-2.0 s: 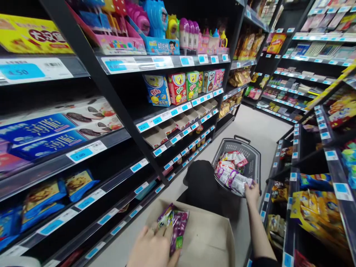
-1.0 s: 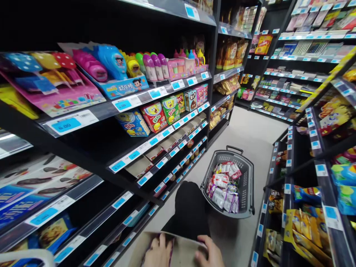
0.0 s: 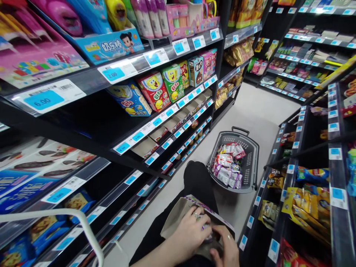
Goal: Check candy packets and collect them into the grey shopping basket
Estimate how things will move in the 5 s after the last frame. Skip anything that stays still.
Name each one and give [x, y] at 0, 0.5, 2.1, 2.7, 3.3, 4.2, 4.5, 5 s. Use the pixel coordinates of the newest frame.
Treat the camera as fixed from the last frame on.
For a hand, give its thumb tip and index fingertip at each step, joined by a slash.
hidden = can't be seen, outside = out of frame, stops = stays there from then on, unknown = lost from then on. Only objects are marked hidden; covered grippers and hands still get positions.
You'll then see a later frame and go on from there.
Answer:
purple and white grape candy packet: [207, 234] [220, 232] [213, 214] [202, 187] [217, 188] [217, 199] [221, 203] [219, 195]
left hand: [209, 238]/[211, 232] [204, 251]/[217, 254] [192, 182]/[197, 201] [196, 180]/[199, 172] [199, 192]/[194, 161] [203, 187]/[200, 194] [194, 196]/[205, 187] [200, 182]/[191, 198]
right hand: [210, 248]/[210, 231] [234, 211]/[219, 197] unknown

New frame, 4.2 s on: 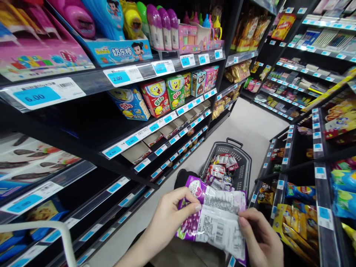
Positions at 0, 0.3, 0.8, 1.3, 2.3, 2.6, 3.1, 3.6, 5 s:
purple and white grape candy packet: [213, 217] [217, 222] [215, 212] [220, 202] [221, 219] [222, 219] [223, 219] [223, 203] [225, 240]
left hand: [199, 203]/[196, 210] [190, 213]/[201, 203] [197, 197]/[185, 214] [209, 228]/[215, 191] [204, 215]/[207, 210] [203, 205]/[201, 217] [199, 212]/[205, 204] [211, 209]/[205, 232] outside/[224, 248]
right hand: [241, 219]/[238, 220] [253, 228]/[242, 221] [242, 215]/[244, 231] [210, 225]/[203, 228] [243, 224]/[239, 226] [241, 225]/[238, 228] [250, 222]/[242, 211] [243, 184]/[244, 192] [234, 220]/[227, 201]

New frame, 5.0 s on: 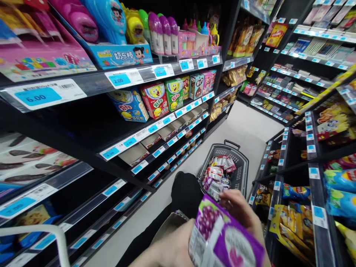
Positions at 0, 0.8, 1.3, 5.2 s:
purple and white grape candy packet: [224, 237] [205, 215] [206, 211] [216, 188]
left hand: outside/[223, 246] [196, 226]/[195, 189] [197, 209]/[196, 213] [207, 213]/[210, 208]
right hand: [232, 218]/[225, 200] [221, 234]/[227, 210] [228, 218]/[224, 218] outside

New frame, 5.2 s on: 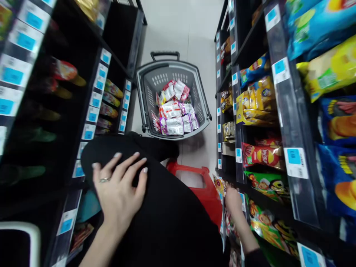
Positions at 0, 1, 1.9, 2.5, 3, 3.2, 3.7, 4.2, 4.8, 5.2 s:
orange QQ candy packet: [221, 189] [179, 208] [180, 220] [177, 218] [173, 210] [161, 202] [187, 266] [184, 236] [178, 249] [175, 256]
left hand: [147, 170]/[149, 161] [161, 262]/[156, 235] [162, 224]/[159, 221] [163, 226]/[156, 224] [114, 232]/[144, 193] [139, 266]/[151, 192] outside/[172, 206] [149, 264]/[148, 215] [135, 253]/outside [134, 258]/[128, 243]
right hand: [225, 191]/[226, 189] [194, 226]/[186, 192] [204, 227]/[204, 220] [207, 211]/[206, 213] [200, 212]/[200, 194] [176, 231]/[178, 215] [216, 251]/[212, 203] [214, 229]/[212, 228] [214, 236]/[211, 240] [207, 236]/[209, 231]

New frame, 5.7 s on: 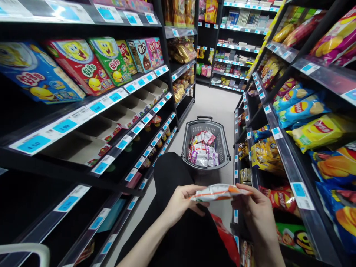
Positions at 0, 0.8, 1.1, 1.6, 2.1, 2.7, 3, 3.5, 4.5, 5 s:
orange QQ candy packet: [220, 194] [220, 196] [221, 196] [222, 193] [226, 204] [209, 192] [204, 185] [211, 199] [218, 199] [216, 197]
left hand: [204, 199]/[206, 194] [200, 189]/[196, 204] [200, 189]/[195, 204] [202, 190]/[198, 205] [195, 195]/[198, 179] [200, 191]/[206, 184] [197, 189]/[202, 180] [203, 209]/[204, 193] [193, 206]/[205, 189] [201, 188]/[199, 202]
right hand: [240, 192]/[236, 186] [238, 195]/[239, 206] [239, 197]/[243, 210] [240, 196]/[241, 207] [249, 201]/[244, 191] [245, 188]/[247, 171] [217, 204]/[223, 187] [231, 202]/[228, 204] [241, 204]/[235, 194] [227, 189]/[225, 182]

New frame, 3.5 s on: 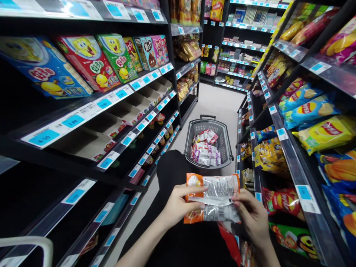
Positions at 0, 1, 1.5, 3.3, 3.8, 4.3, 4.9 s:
orange QQ candy packet: [213, 198] [221, 198] [218, 196] [202, 156] stops
orange QQ candy packet: hidden hidden hidden hidden [239, 198] [205, 178] [210, 184]
left hand: [206, 207]/[207, 191] [196, 203]/[209, 187] [204, 186]/[202, 200] [192, 167]/[191, 163] [226, 204]/[229, 187] [210, 179]/[210, 175] [189, 169]/[206, 172]
right hand: [234, 201]/[232, 203] [244, 204]/[238, 194] [229, 188]/[228, 181] [242, 237]/[244, 233] [247, 210]/[238, 205] [228, 181]/[228, 176] [231, 201]/[224, 192]

